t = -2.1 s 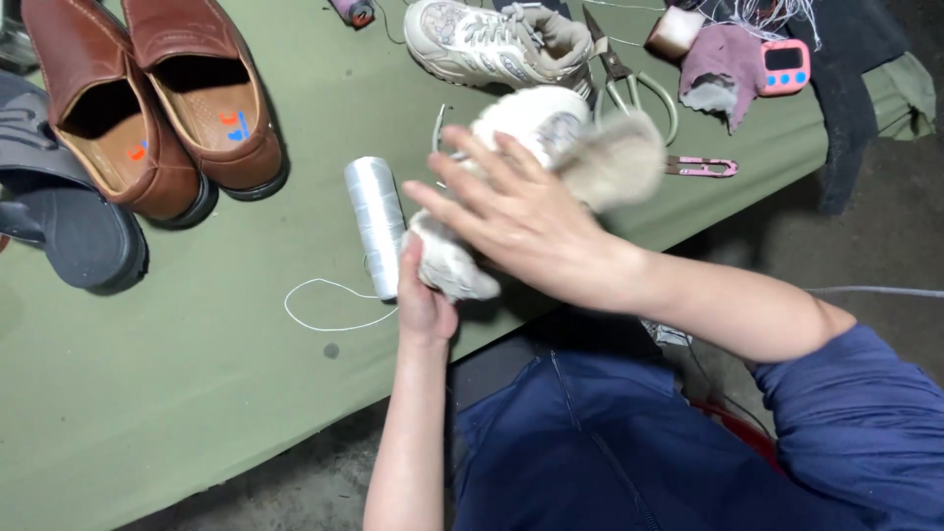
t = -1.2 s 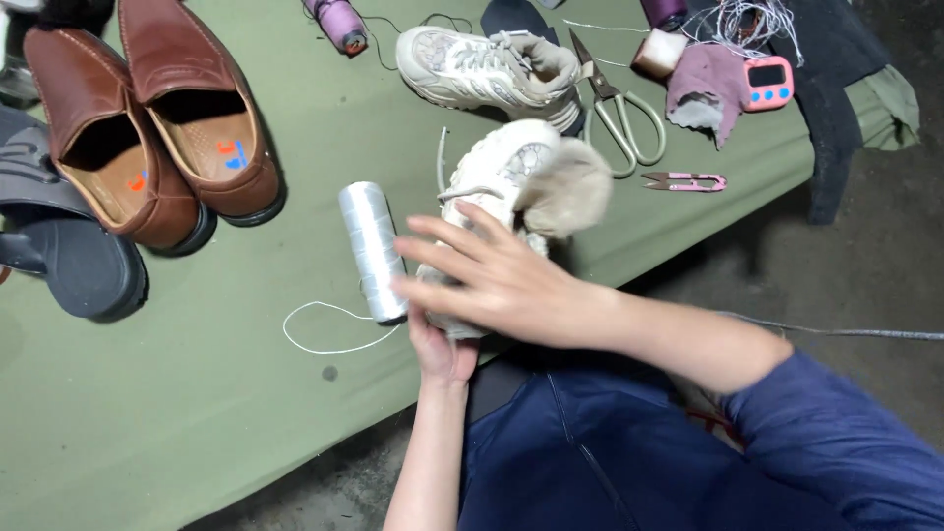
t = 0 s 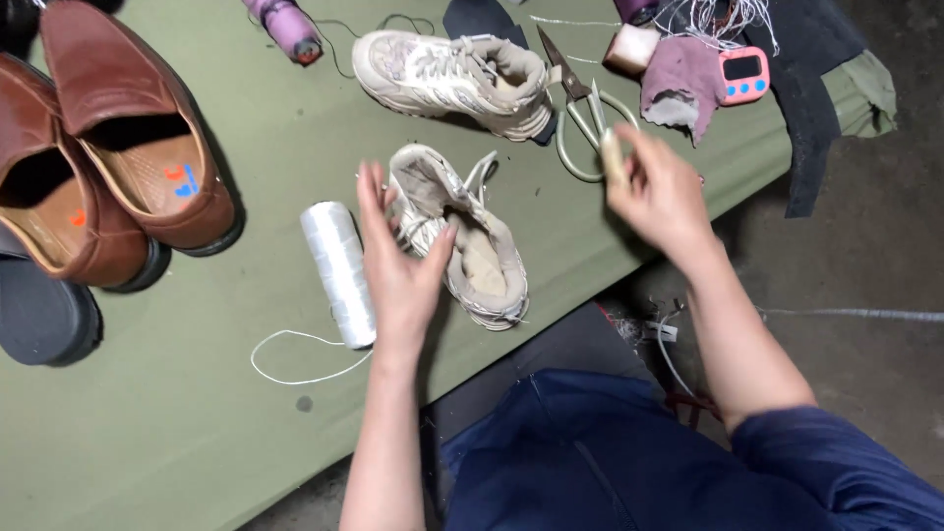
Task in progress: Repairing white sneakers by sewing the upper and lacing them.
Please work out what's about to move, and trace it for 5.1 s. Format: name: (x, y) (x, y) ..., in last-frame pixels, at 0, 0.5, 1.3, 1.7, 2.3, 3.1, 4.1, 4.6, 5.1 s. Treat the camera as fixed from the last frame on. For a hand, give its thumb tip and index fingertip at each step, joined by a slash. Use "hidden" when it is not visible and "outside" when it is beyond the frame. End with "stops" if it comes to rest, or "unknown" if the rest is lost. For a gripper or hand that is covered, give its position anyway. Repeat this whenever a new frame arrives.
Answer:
white patterned sneaker: (460, 239) (468, 262) (464, 272) (469, 271) (472, 269) (475, 259) (469, 270) (472, 273) (477, 267)
white thread spool: (339, 274) (339, 274) (339, 274) (339, 274) (346, 243) (277, 72) stops
wooden-handled awl: (608, 145) (613, 111) stops
left hand: (457, 227)/(356, 168) (515, 311)/(465, 231) (457, 293)/(441, 266) (474, 303)/(464, 282) (366, 273)/(321, 249) (333, 173)/(306, 181) (474, 319)/(439, 276) (502, 337)/(468, 256) (486, 296)/(468, 272)
right hand: (610, 175)/(611, 129) (513, 292)/(506, 197) (479, 294)/(482, 299) (509, 277)/(488, 287) (506, 284)/(485, 287) (504, 280)/(478, 278) (514, 280)/(489, 250) (498, 257)/(479, 225) (500, 313)/(480, 254)

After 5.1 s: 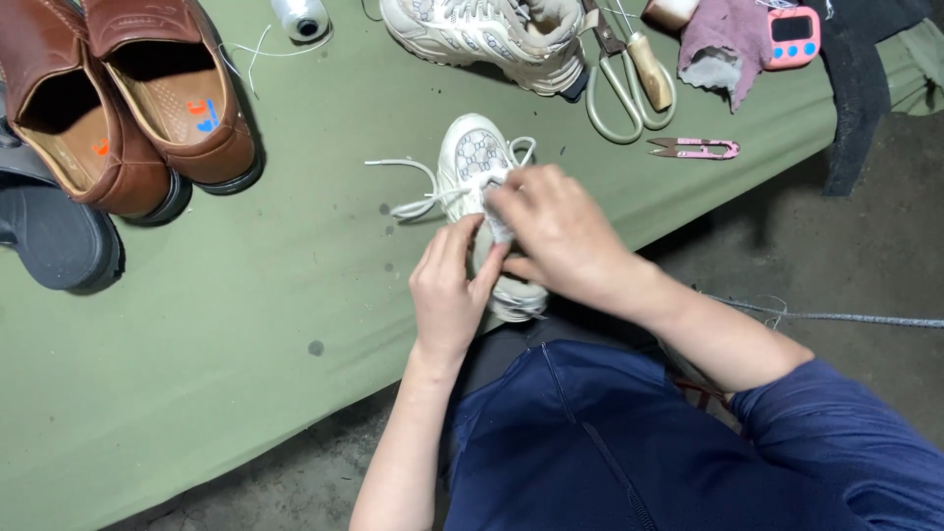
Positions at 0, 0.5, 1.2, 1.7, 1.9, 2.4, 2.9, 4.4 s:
white patterned sneaker: (491, 214) (489, 214) (495, 220) (496, 227) (499, 231) (490, 211) (508, 188) (523, 194)
white shoelace: (469, 184) (469, 184) (469, 184) (469, 184) (469, 184) (472, 183) (449, 136) (508, 155)
left hand: (499, 243)/(482, 216) (510, 266)/(486, 238) (507, 274)/(488, 244) (520, 282)/(491, 249) (453, 242)/(450, 226) (394, 212)/(412, 209) (302, 92)/(345, 56) (504, 200)/(496, 185)
right hand: (512, 265)/(496, 200) (521, 233)/(516, 228) (518, 257)/(508, 250) (536, 286)/(534, 244) (564, 190)/(548, 197) (565, 130)/(545, 145) (558, 9)/(528, 6) (535, 163)/(535, 154)

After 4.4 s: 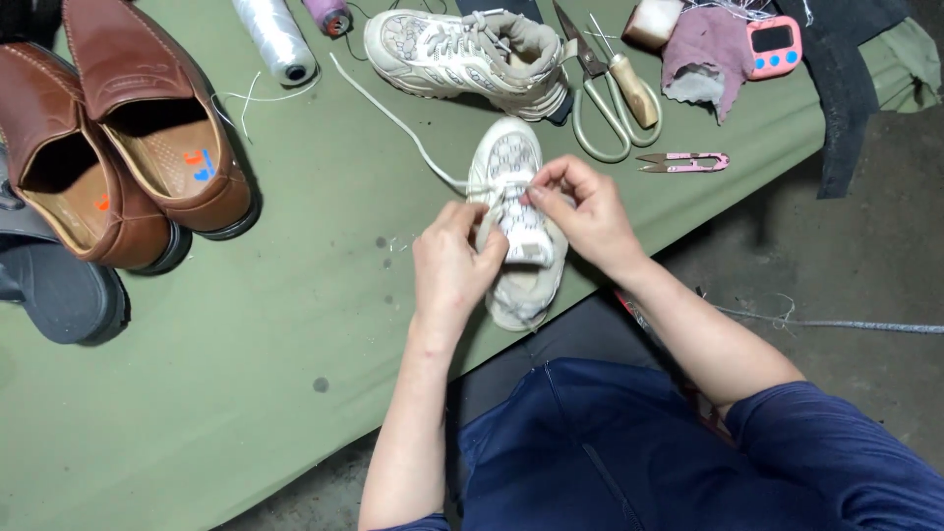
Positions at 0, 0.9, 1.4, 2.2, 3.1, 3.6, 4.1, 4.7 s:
white patterned sneaker: (516, 223) (514, 238) (517, 234) (510, 234) (508, 234) (506, 232) (499, 236) (499, 235)
white shoelace: (499, 189) (501, 201) (508, 193) (497, 201) (484, 204) (470, 206) (453, 226) (453, 223)
left hand: (498, 229)/(489, 213) (484, 235)/(487, 223) (494, 223)/(493, 212) (481, 211)/(491, 203) (490, 211)/(493, 205) (458, 208)/(460, 203) (287, 268)/(294, 268) (253, 275)/(238, 280)
right hand: (526, 192)/(526, 183) (527, 215)/(528, 208) (546, 195)/(544, 193) (515, 212)/(517, 209) (506, 211)/(504, 210) (500, 280)/(510, 233) (506, 281)/(521, 252) (505, 278)/(522, 249)

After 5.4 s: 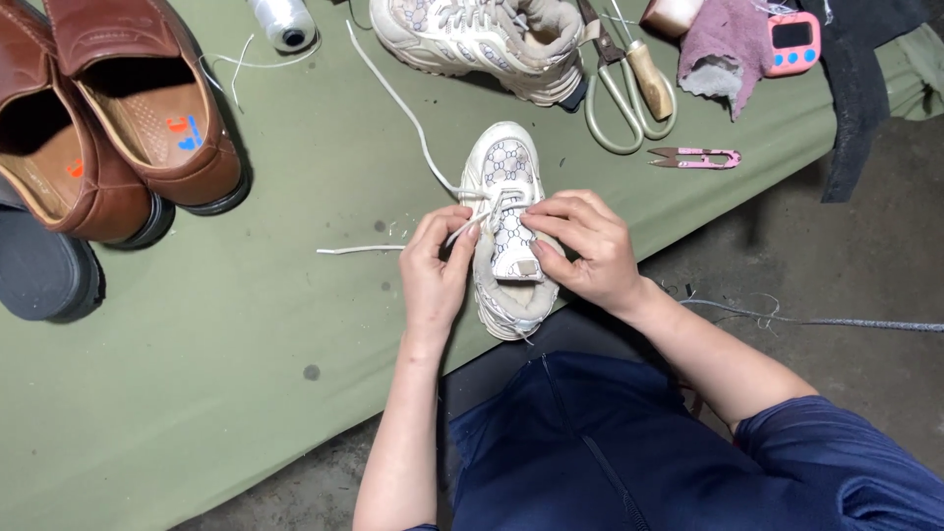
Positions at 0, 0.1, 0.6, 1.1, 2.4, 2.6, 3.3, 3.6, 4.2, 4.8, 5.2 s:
white patterned sneaker: (510, 230) (508, 232) (507, 236) (507, 236) (483, 236) (483, 235) (483, 237) (485, 237) (485, 238) (476, 255) (473, 262)
white shoelace: (481, 211) (479, 214) (482, 214) (482, 216) (426, 226) (441, 228) (473, 200) (481, 203) (483, 208) (483, 237) (473, 236)
left hand: (475, 227)/(473, 231) (463, 227)/(464, 238) (464, 228)/(467, 239) (465, 231)/(460, 228) (128, 244)/(177, 197) (357, 202)/(378, 191) (469, 208)/(473, 193) (477, 220)/(472, 213) (483, 221)/(477, 216) (472, 235)/(471, 239) (458, 241)/(455, 248)
right hand: (529, 240)/(522, 221) (527, 247)/(520, 231) (550, 200)/(539, 189) (540, 179)/(528, 164) (511, 239)/(510, 191) (514, 228)/(510, 182) (507, 195)/(502, 200) (507, 193)/(502, 196) (502, 203)/(497, 203) (500, 265)/(492, 251) (495, 265)/(493, 242)

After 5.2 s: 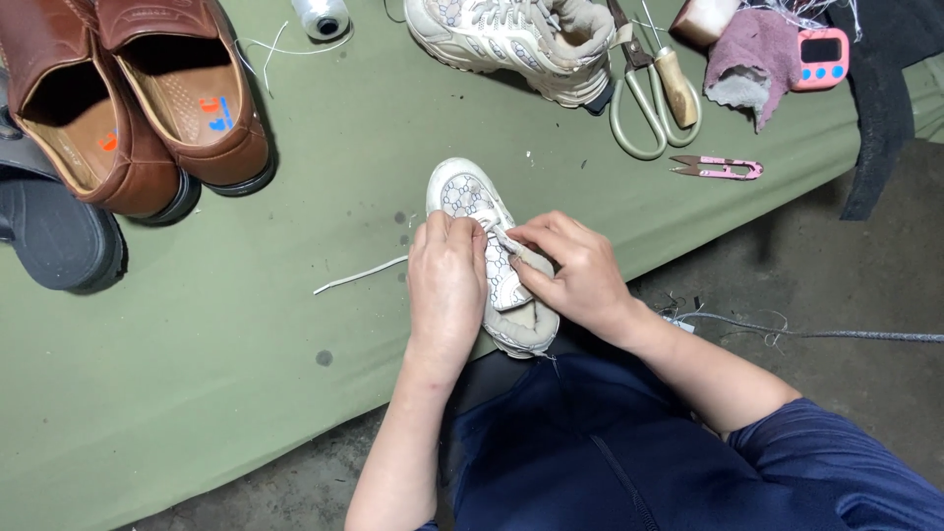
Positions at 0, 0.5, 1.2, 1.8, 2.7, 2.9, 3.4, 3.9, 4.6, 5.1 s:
white patterned sneaker: (491, 257) (482, 264) (485, 270) (488, 269) (491, 270) (496, 270) (493, 269) (496, 264) (508, 237) (508, 237)
white shoelace: (493, 230) (495, 223) (495, 234) (506, 228) (503, 224) (504, 222) (499, 228) (544, 202) (523, 209) (523, 207)
left hand: (478, 234)/(474, 241) (482, 246)/(477, 238) (487, 256)/(479, 252) (496, 249)/(495, 248) (500, 238)/(499, 235) (507, 236)/(503, 233) (502, 253)/(467, 198) (539, 267)/(517, 207) (473, 255)/(479, 256) (454, 198)/(473, 195)
right hand: (513, 260)/(513, 237) (514, 233)/(510, 224) (505, 234)/(521, 229) (526, 233)/(519, 233) (532, 209)/(517, 230) (518, 226)/(507, 214) (524, 211)/(521, 205) (615, 132)/(611, 133) (654, 140)/(725, 79) (555, 210)/(554, 203)

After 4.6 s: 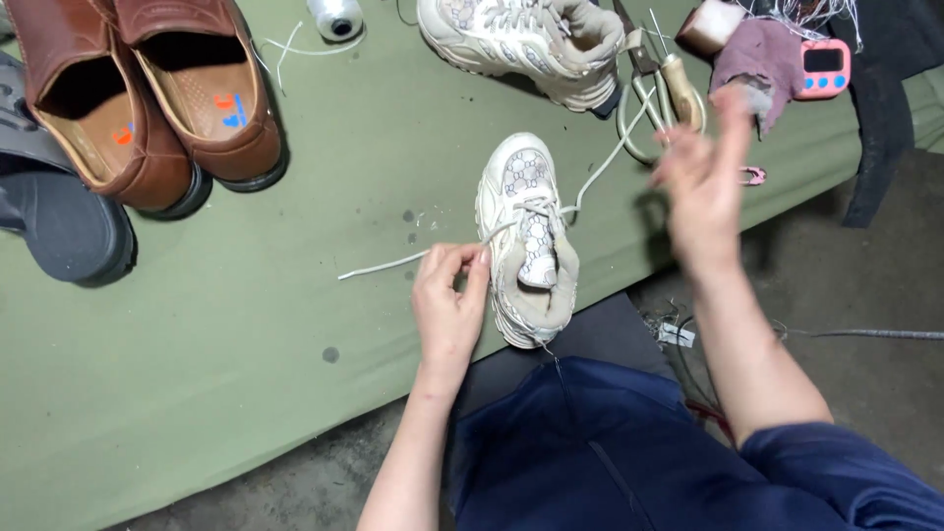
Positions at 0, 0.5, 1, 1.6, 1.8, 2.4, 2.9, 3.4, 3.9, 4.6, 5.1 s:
white patterned sneaker: (527, 239) (527, 239) (527, 239) (527, 239) (527, 239) (509, 230) (514, 229) (522, 233) stops
white shoelace: (531, 211) (531, 210) (524, 204) (505, 196) (506, 197) (521, 196) (525, 196) (511, 212) (508, 212) (507, 214) (481, 222)
left hand: (482, 255)/(487, 257) (463, 200)/(482, 197) (443, 191)/(456, 191) (439, 174)/(453, 170) (437, 181)/(454, 174) (503, 236)/(488, 224) (495, 226)/(490, 219) (493, 231)/(494, 221) (493, 228)/(496, 215) (457, 212)/(461, 206) (245, 226)/(246, 226)
right hand: (661, 145)/(731, 88) (562, 213)/(561, 206) (565, 209)/(564, 207) (564, 179)/(552, 157) (590, 160)/(574, 157) (645, 111)/(629, 122) (630, 101)/(627, 117) (527, 222)/(523, 216) (521, 221)/(522, 224) (528, 245)/(551, 161) (542, 244)/(580, 156)

